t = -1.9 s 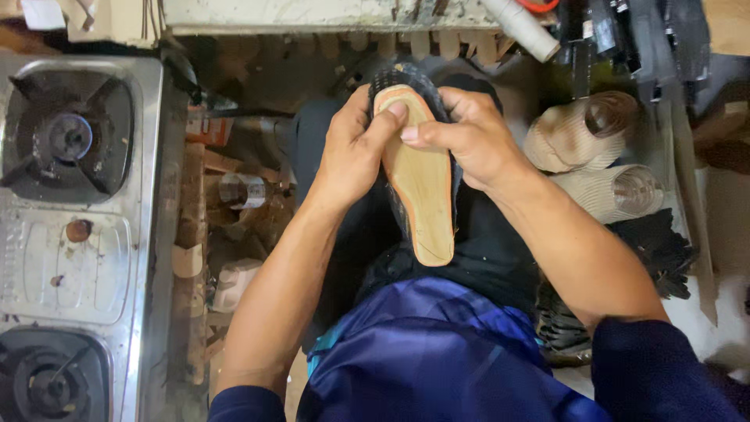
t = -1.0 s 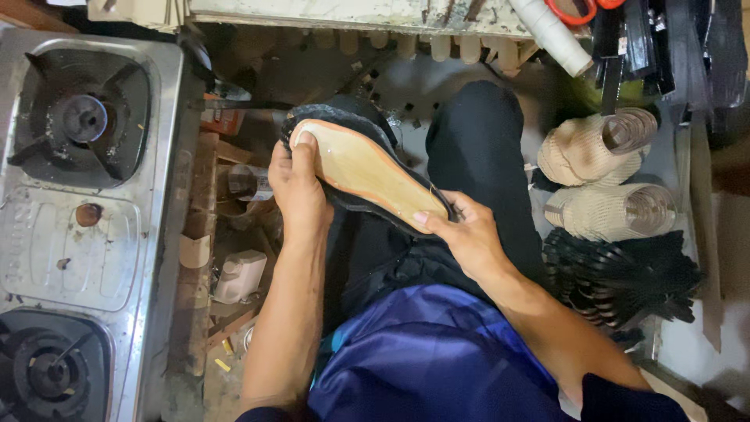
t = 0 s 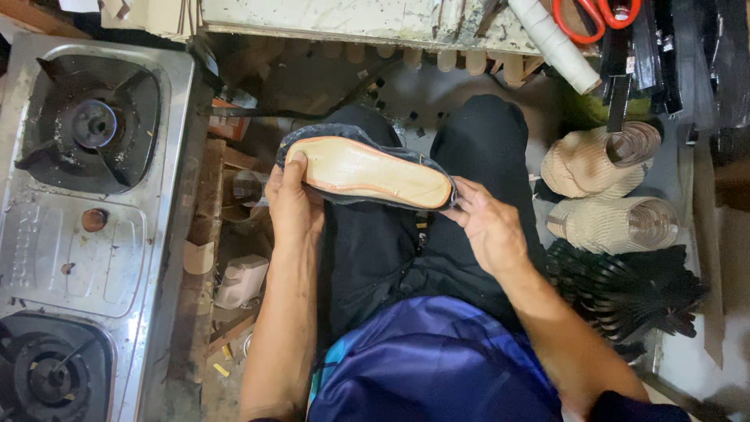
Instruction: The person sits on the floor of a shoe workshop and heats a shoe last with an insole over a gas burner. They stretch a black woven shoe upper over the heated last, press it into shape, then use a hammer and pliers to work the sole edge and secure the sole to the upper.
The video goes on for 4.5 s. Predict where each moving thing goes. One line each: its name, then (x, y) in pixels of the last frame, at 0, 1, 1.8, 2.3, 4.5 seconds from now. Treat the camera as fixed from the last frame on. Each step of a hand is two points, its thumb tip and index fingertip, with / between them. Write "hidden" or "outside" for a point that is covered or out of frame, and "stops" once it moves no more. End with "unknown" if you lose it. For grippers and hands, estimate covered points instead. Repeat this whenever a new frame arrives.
shoe last with black woven upper: (368, 170) (373, 172) (378, 167) (379, 167) (410, 207)
left hand: (301, 143)/(306, 131) (308, 146)/(311, 136) (311, 144)/(315, 135) (315, 140)/(314, 133) (395, 152)/(395, 137)
right hand: (465, 194)/(450, 171) (446, 205)/(455, 176) (470, 189)/(465, 176) (456, 185)/(462, 171) (524, 43)/(526, 49)

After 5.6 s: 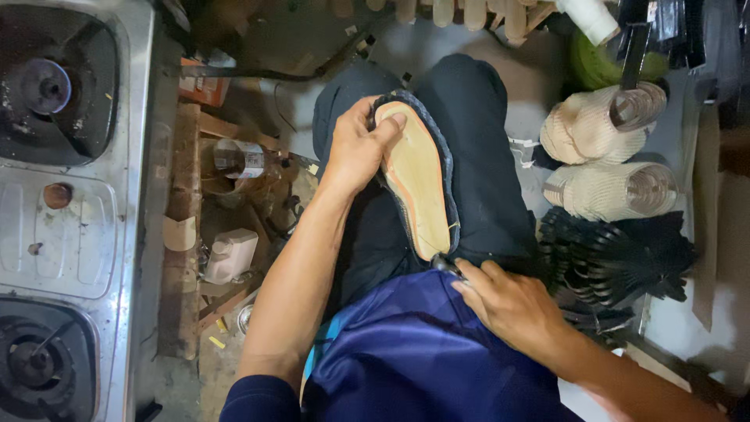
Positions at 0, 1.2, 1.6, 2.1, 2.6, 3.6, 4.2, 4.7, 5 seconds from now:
shoe last with black woven upper: (416, 178) (444, 213) (437, 206) (442, 213) (428, 211) (390, 172) (387, 166) (387, 180) (384, 193)
pliers with white-wrapped handles: (455, 271) (489, 183) (465, 161) (476, 174) (469, 188) (542, 286) stops
left hand: (402, 114)/(401, 102) (437, 177)/(431, 141) (430, 176)/(423, 120) (433, 168)/(442, 130) (410, 157)/(416, 137) (343, 143)/(326, 87) (316, 161)/(346, 133) (333, 171)/(346, 145) (339, 188)/(351, 163)
right hand: (458, 294)/(460, 266) (478, 186)/(484, 204) (461, 177)/(474, 180) (471, 193)/(486, 202) (467, 200)/(478, 219) (507, 228)/(494, 219) (443, 223)/(472, 181) (452, 228)/(464, 196) (454, 258)/(462, 228)

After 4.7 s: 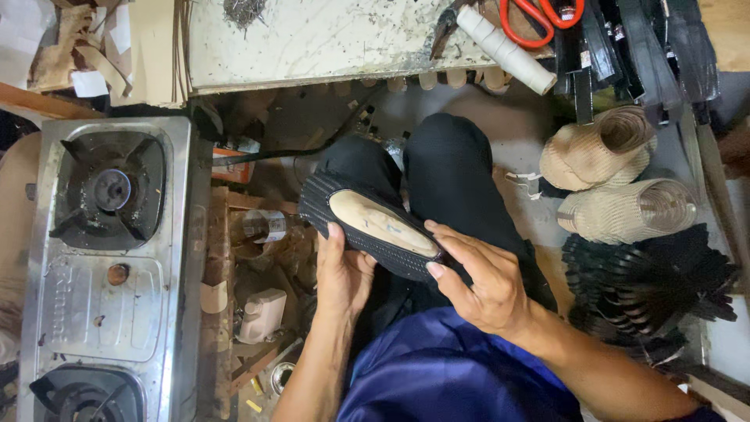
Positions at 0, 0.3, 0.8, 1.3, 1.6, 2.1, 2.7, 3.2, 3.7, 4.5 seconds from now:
shoe last with black woven upper: (375, 230) (376, 241) (404, 310) (361, 223) (368, 228) (376, 245) (402, 318) (409, 321) (411, 313) (418, 267)
left hand: (330, 227)/(342, 204) (338, 241)/(350, 218) (374, 301)/(396, 264) (324, 216)/(337, 196) (331, 226)/(339, 206) (346, 247)/(358, 225) (373, 317)/(393, 271) (378, 319)/(400, 269) (374, 291)/(372, 271) (374, 235)/(373, 242)
right hand: (433, 265)/(438, 236) (443, 293)/(446, 264) (460, 355)/(448, 324) (420, 304)/(437, 264) (417, 280)/(441, 259) (431, 300)/(439, 279) (452, 331)/(448, 312) (443, 273)/(441, 271) (451, 265)/(447, 258) (441, 214)/(438, 216)

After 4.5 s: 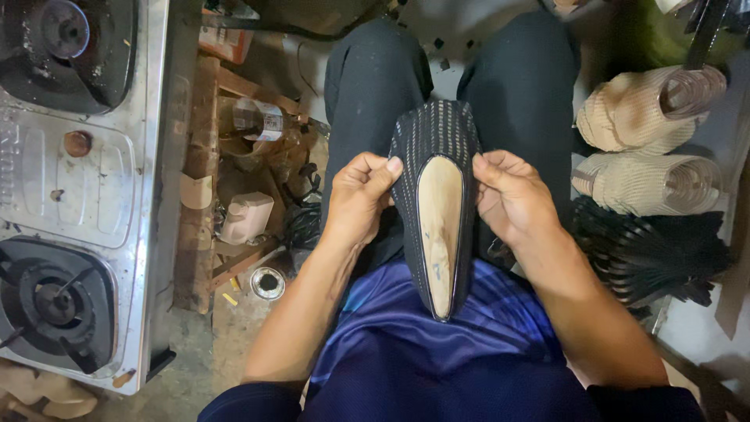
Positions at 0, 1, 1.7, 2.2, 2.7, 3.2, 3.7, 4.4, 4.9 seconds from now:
shoe last with black woven upper: (437, 209) (459, 257) (477, 70) (456, 119) (436, 127) (449, 120) (445, 116) (425, 125) (432, 90)
pliers with white-wrapped handles: (587, 289) (587, 289) (523, 273) (596, 211) (555, 144) (546, 125) (561, 127) (593, 164) (454, 178)
left hand: (395, 163)/(392, 170) (419, 205)/(467, 194) (445, 141)/(417, 95) (487, 153)/(478, 121) (492, 151)/(480, 126) (495, 149)/(486, 126) (490, 150)/(484, 122) (535, 132)/(534, 90) (378, 131)/(365, 97)
right hand: (479, 153)/(475, 155) (513, 208)/(506, 199) (501, 281)/(515, 247) (542, 211)/(543, 178) (524, 141)/(528, 149) (532, 151)/(542, 146) (532, 132)/(534, 146) (555, 158)/(540, 165) (442, 185)/(434, 188)

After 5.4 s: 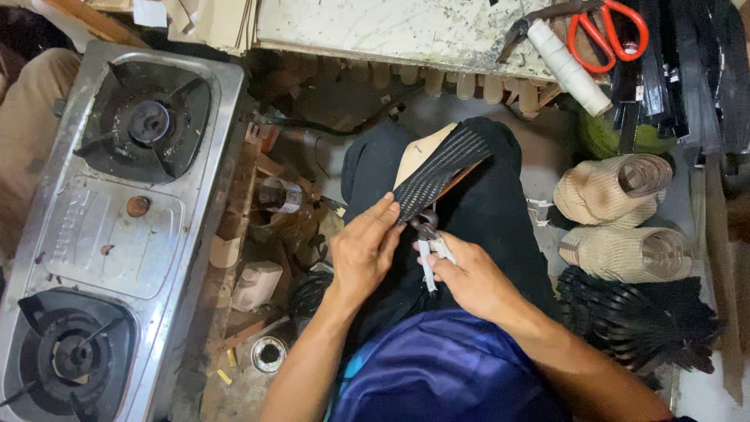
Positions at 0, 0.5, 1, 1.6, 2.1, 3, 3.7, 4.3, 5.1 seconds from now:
pliers with white-wrapped handles: (430, 244) (430, 237) (427, 235) (441, 238) (440, 226) (446, 226) (444, 216) (453, 216) (471, 232)
left hand: (396, 227)/(395, 207) (395, 223)/(393, 204) (396, 226)/(397, 198) (407, 222)/(411, 188) (405, 214)/(408, 184) (418, 205)/(417, 172) (410, 197)/(412, 167) (420, 189)/(416, 167) (404, 198)/(410, 155)
right hand: (431, 256)/(419, 242) (427, 244)/(426, 222) (435, 247)/(433, 224) (440, 248)/(432, 237) (441, 237)/(434, 208) (446, 238)/(439, 220) (443, 225)/(440, 200) (454, 225)/(455, 213) (434, 216)/(441, 209)

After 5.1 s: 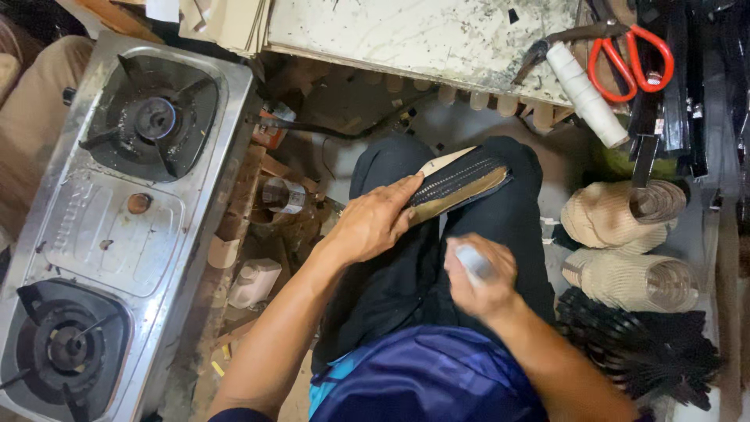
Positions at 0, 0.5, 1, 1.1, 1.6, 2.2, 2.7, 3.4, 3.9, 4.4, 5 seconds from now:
shoe last with black woven upper: (448, 188) (453, 232) (439, 210) (435, 211) (290, 106) (242, 126) (437, 240) (474, 266) stops
pliers with white-wrapped handles: (473, 261) (552, 233) (518, 285) (509, 284) (375, 118) (321, 95) (522, 228) (510, 239) (503, 237) (520, 250) (512, 232)
left hand: (407, 218)/(416, 174) (401, 246)/(415, 211) (395, 208)/(402, 197) (392, 209)/(400, 202) (391, 210)/(402, 192) (259, 211)/(268, 168) (435, 220)/(417, 172) (493, 239)/(475, 184) (485, 245)/(474, 184) (485, 235)/(485, 190) (494, 243)/(484, 190)
right hand: (436, 242)/(444, 234) (551, 207)/(528, 211) (493, 267)/(516, 251) (485, 264)/(506, 250) (353, 125)/(368, 93) (292, 112)/(295, 86) (504, 239)/(497, 235) (537, 260)/(519, 234) (532, 259)/(509, 217) (512, 265)/(507, 249) (546, 257)/(524, 220)

